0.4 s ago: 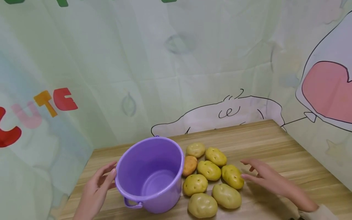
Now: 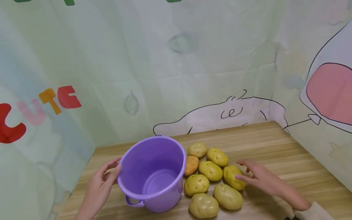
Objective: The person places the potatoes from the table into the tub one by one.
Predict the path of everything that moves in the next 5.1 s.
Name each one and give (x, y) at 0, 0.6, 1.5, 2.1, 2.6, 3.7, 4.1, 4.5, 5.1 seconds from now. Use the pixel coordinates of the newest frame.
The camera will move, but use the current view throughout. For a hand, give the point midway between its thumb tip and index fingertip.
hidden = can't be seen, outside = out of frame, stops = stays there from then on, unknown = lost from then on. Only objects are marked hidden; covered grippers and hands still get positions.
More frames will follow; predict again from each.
yellow potato: (234, 177) (234, 177) (234, 177) (234, 177) (235, 178) (237, 175) (236, 171) (233, 166) (224, 156)
right hand: (228, 167) (225, 168) (222, 170) (222, 171) (223, 172) (225, 169) (224, 164) (222, 160) (213, 150)

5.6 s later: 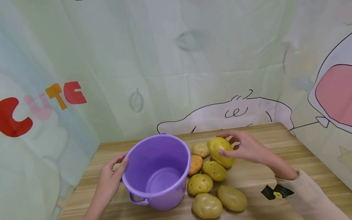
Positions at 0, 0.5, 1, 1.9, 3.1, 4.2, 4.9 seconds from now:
yellow potato: (222, 152) (210, 146) (194, 144) (180, 149) (163, 178) stops
right hand: (211, 144) (198, 140) (183, 139) (167, 146) (166, 151) (184, 143) (200, 142)

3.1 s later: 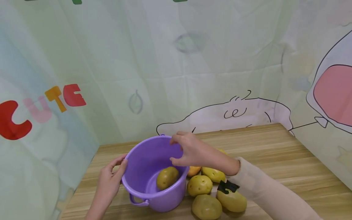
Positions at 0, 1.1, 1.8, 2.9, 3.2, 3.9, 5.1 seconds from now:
right hand: (165, 152) (182, 144) (198, 143) (206, 148) (207, 150) (207, 154) (210, 152)

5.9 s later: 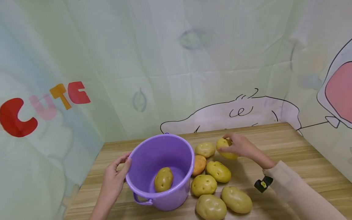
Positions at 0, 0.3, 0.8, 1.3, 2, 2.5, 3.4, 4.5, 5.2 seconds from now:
yellow potato: (227, 149) (227, 147) (226, 145) (223, 143) (211, 137) (200, 135) (178, 150) (174, 182) (174, 182)
right hand: (214, 143) (213, 141) (212, 139) (210, 138) (197, 133) (186, 132) (165, 147) (160, 158) (168, 152)

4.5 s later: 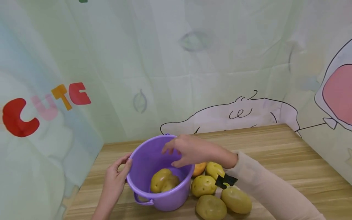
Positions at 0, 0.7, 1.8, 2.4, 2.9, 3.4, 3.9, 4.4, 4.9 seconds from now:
right hand: (161, 158) (169, 153) (190, 139) (194, 141) (196, 143) (197, 144) (197, 148) (196, 150) (195, 150)

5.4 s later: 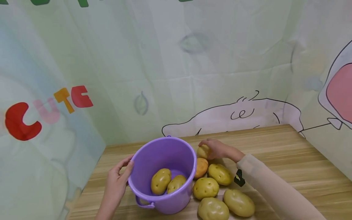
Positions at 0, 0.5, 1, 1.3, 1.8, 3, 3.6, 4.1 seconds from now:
small tan potato: (205, 152) (207, 151) (210, 146) (210, 141) (207, 134) (192, 140) (181, 153) (176, 161)
right hand: (197, 151) (198, 151) (200, 146) (200, 140) (196, 133) (179, 140) (169, 153) (166, 161)

